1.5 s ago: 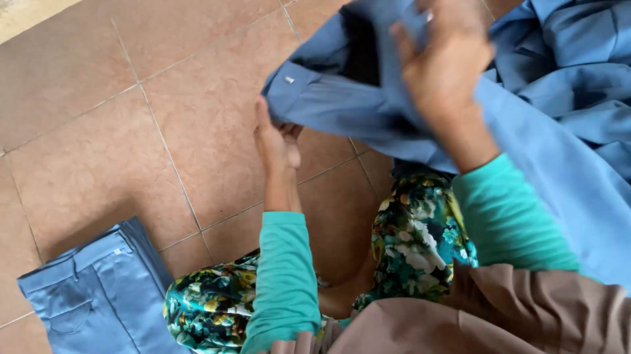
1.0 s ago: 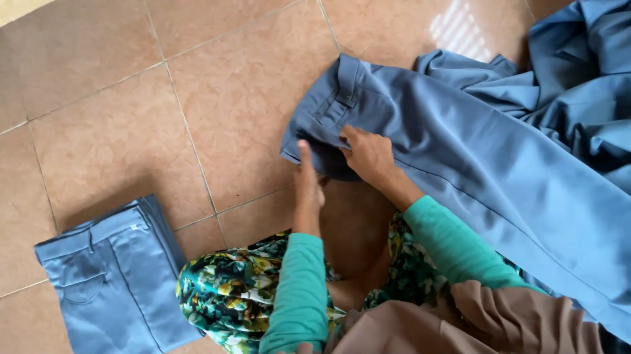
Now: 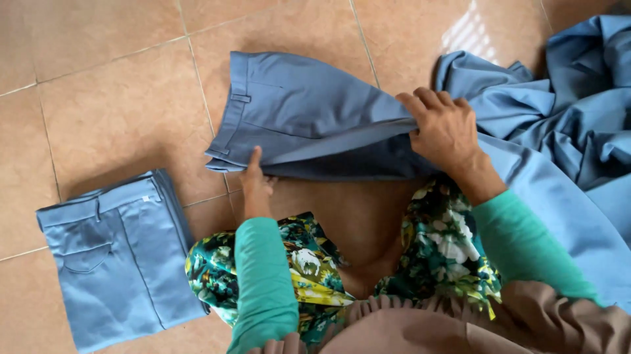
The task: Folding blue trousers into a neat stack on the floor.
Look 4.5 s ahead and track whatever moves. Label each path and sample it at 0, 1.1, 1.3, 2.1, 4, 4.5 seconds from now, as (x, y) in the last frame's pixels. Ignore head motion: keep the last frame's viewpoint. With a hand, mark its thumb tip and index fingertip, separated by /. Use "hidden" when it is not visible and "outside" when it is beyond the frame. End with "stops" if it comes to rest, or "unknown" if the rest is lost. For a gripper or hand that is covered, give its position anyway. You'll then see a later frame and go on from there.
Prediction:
blue trousers: (394, 133) (416, 139) (416, 140) (391, 153) (292, 117) (288, 118)
left hand: (258, 140)/(250, 162) (234, 151)/(246, 160) (233, 150)/(248, 163) (180, 136)/(200, 147) (236, 162)/(221, 169) (248, 155)/(249, 150)
right hand: (418, 130)/(400, 96) (371, 154)/(376, 153) (363, 179)/(374, 170) (356, 158)/(357, 164) (434, 130)/(432, 115) (421, 70)/(418, 65)

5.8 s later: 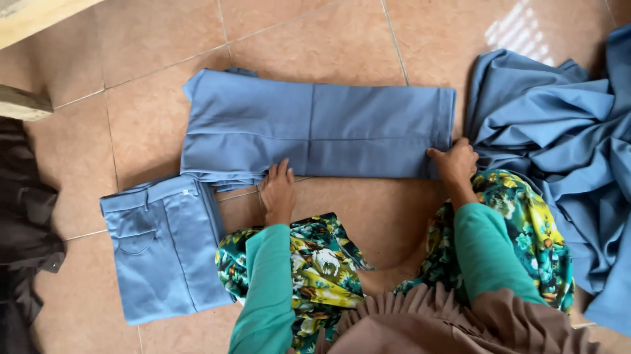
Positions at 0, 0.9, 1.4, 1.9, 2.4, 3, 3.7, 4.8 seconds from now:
blue trousers: (315, 130) (362, 131) (321, 135) (330, 133) (338, 141) (329, 148) (301, 165) (336, 147)
left hand: (289, 170)/(288, 159) (445, 178)/(458, 169) (316, 155)/(304, 151) (328, 164)/(323, 149) (393, 208)/(389, 185) (290, 193)/(277, 207) (266, 183)/(266, 191) (329, 187)/(318, 190)
right hand: (431, 150)/(456, 143) (468, 79)/(465, 59) (411, 125)/(426, 104) (449, 120)/(458, 123) (375, 92)/(367, 86) (345, 225)/(352, 181) (359, 209)/(340, 179) (370, 188)/(380, 183)

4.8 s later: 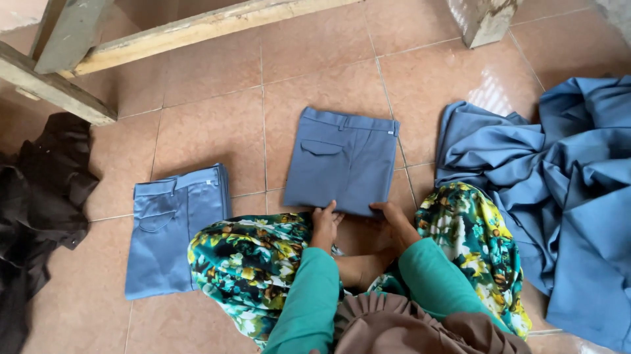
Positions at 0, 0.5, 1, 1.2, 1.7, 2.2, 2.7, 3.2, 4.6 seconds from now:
blue trousers: (342, 162) (357, 187) (312, 185) (228, 193) (186, 236) (184, 239) (167, 232) (185, 214) (185, 214)
left hand: (334, 197)/(323, 202) (357, 210)/(347, 208) (273, 205)/(273, 201) (200, 227)/(193, 223) (200, 287)/(185, 295) (196, 297)/(175, 310) (213, 231)/(188, 224) (259, 184)/(240, 171) (430, 187)/(429, 164)
right hand: (370, 199)/(379, 200) (408, 175)/(405, 180) (371, 140)/(371, 140) (277, 138)/(284, 123) (234, 205)/(243, 187) (228, 210)/(237, 184) (219, 211)/(206, 188) (269, 184)/(269, 159) (447, 189)/(475, 173)

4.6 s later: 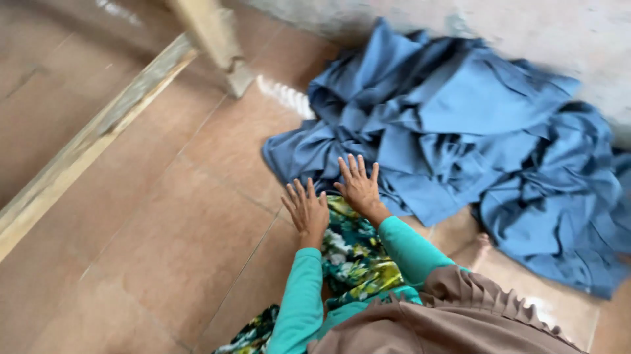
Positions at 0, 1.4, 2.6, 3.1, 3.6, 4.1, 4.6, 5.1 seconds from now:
blue trousers: hidden (612, 148) (391, 166) (364, 144) (359, 155) (350, 148) (330, 174) (309, 159)
left hand: (324, 195)/(308, 180) (421, 195)/(415, 187) (340, 158)/(327, 142) (233, 152)/(225, 133) (246, 168)/(244, 154) (205, 162)/(199, 148) (164, 176)/(157, 163) (160, 189)/(153, 178)
right hand: (336, 186)/(341, 160) (562, 165)/(599, 153) (362, 125)/(358, 125) (274, 150)/(272, 141) (271, 167)/(264, 163) (386, 117)/(374, 111) (351, 185)/(346, 178) (333, 152)/(337, 152)

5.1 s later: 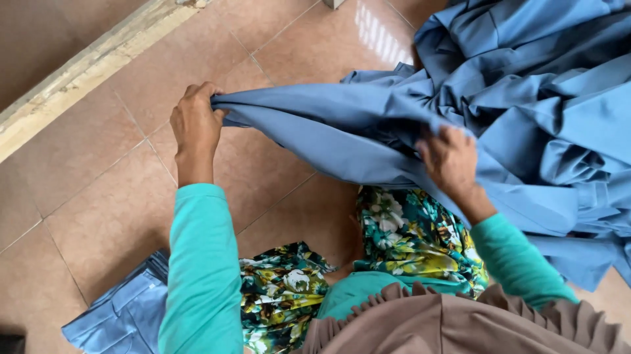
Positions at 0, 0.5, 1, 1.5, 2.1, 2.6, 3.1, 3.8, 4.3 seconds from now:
blue trousers: (394, 138) (380, 150) (290, 138) (307, 184) (279, 192) (239, 225) (207, 240) (218, 238) (225, 234)
left hand: (223, 112)/(219, 97) (213, 127)/(211, 113) (144, 204)/(141, 188) (147, 261)/(149, 247) (246, 232)/(266, 240) (153, 258)/(183, 262) (138, 295)/(155, 281) (181, 277)/(173, 288) (169, 272)/(179, 281)
right hand: (423, 139)/(427, 140) (433, 135)/(439, 141) (354, 156)/(358, 153) (324, 216)/(328, 213) (279, 236)/(282, 235) (287, 232)/(273, 234) (309, 200)/(303, 200) (332, 200)/(322, 190) (333, 166)/(328, 163)

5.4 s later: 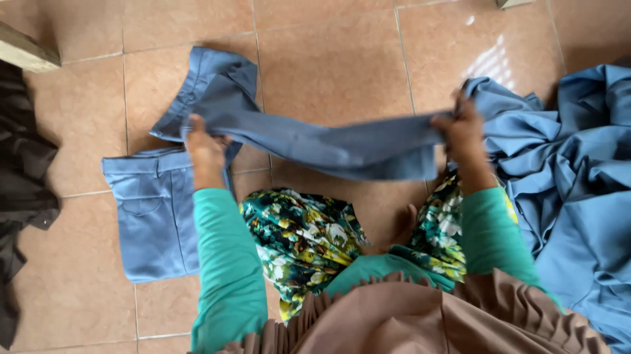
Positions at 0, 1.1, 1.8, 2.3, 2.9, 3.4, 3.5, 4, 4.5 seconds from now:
blue trousers: (286, 136) (305, 123) (309, 120) (306, 132) (310, 123) (328, 125) (320, 129) (311, 133) (338, 138)
left hand: (191, 114)/(206, 125) (306, 169)/(301, 150) (297, 91)/(303, 78) (304, 175)/(306, 165) (292, 168)/(297, 152) (295, 160)/(294, 149) (292, 166)/(294, 157) (294, 175)/(274, 171) (333, 181)/(328, 165)
right hand: (433, 125)/(459, 95) (422, 83)/(433, 63) (462, 129)/(464, 119) (429, 186)/(433, 161) (454, 129)/(454, 109) (488, 104)/(487, 64) (474, 128)/(475, 110) (429, 159)/(451, 152) (491, 160)/(496, 138)

